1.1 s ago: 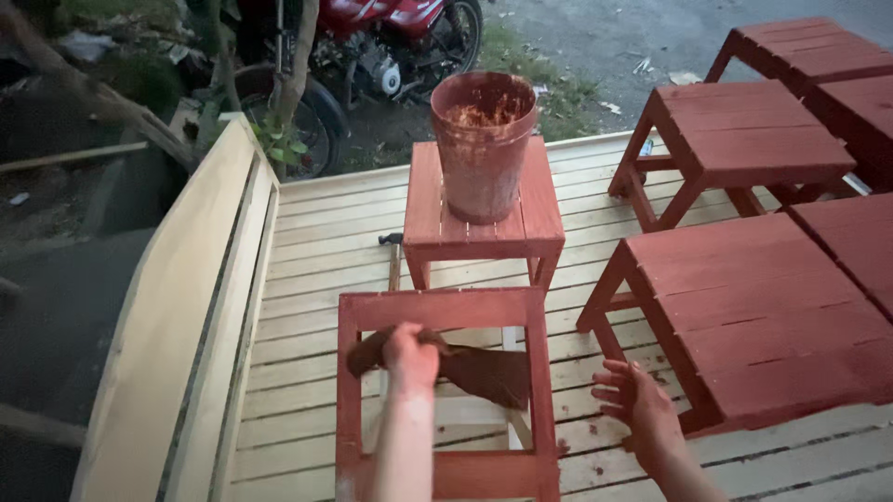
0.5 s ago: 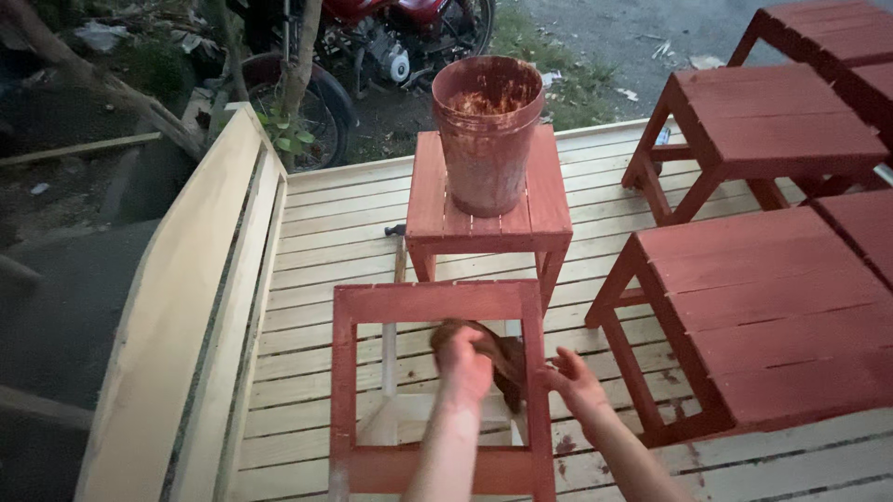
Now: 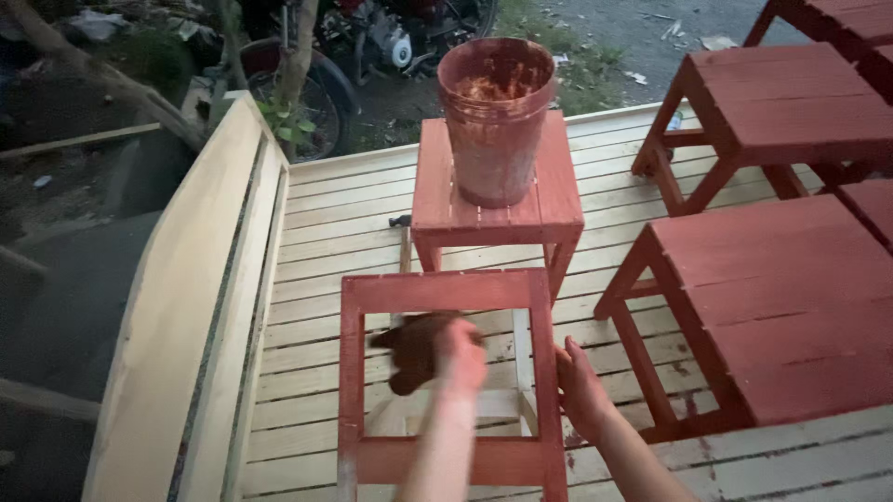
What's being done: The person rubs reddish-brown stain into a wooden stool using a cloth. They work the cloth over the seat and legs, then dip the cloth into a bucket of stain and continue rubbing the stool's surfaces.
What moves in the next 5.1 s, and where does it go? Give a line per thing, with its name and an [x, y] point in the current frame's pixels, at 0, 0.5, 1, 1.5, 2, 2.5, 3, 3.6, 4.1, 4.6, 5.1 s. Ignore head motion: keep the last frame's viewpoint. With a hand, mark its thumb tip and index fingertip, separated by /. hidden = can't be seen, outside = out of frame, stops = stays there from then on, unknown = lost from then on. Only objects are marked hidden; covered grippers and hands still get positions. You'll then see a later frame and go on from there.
brown stain-soaked cloth: [419, 347] [494, 338] [497, 323] [509, 341] [514, 358] [513, 400] [555, 394] [543, 396] [535, 392] [541, 393] [452, 376]
partly stained wooden stool: [451, 383] [438, 378] [453, 378] [455, 373] [455, 373] [473, 398] stops
left hand: [478, 335]/[481, 326] [504, 325]/[509, 333] [523, 340]/[521, 342] [511, 344]/[525, 338] [477, 373]/[488, 388] [401, 358]/[389, 346] [432, 380]/[409, 349] [435, 392]/[414, 353] stops
right hand: [570, 338]/[538, 342] [563, 334]/[529, 339] [581, 353]/[576, 358] [516, 397]/[530, 358] [561, 358]/[542, 334] [554, 396]/[543, 383] [539, 364]/[533, 365] [539, 360]/[526, 365] [565, 372]/[540, 384] [579, 368]/[568, 374] [493, 354]/[499, 360]

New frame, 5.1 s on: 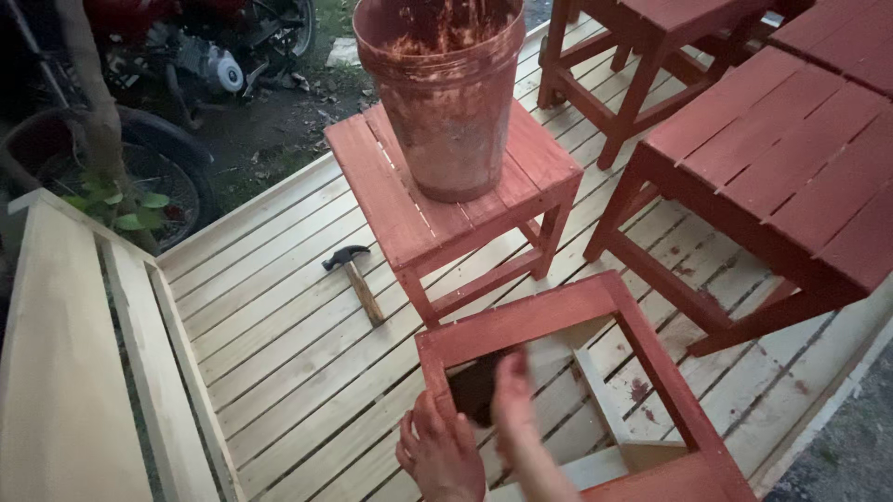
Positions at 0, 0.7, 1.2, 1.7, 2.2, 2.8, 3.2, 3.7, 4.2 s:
brown stain-soaked cloth: [479, 388] [500, 384] [550, 333] [534, 253] [592, 175] [494, 159] [525, 238] [526, 224] [488, 198]
partly stained wooden stool: [565, 407] [530, 303] stops
plastic stain bucket: [445, 91] [445, 91] [445, 91] [445, 91] [425, 75] [471, 131] [514, 162] [507, 177] [504, 186]
left hand: [462, 418]/[425, 390] [497, 403]/[446, 363] [514, 329]/[504, 306] [507, 272]/[527, 219] [390, 52]/[351, 88] [439, 160]/[405, 129] [478, 241]/[427, 177] [482, 260]/[437, 221] [476, 261]/[431, 215]
right hand: [512, 342]/[513, 343] [526, 358]/[509, 354] [600, 317]/[590, 305] [549, 230]/[528, 222] [616, 123]/[577, 135] [475, 89]/[461, 63] [458, 205]/[441, 206] [461, 190]/[473, 157] [451, 189]/[452, 126]

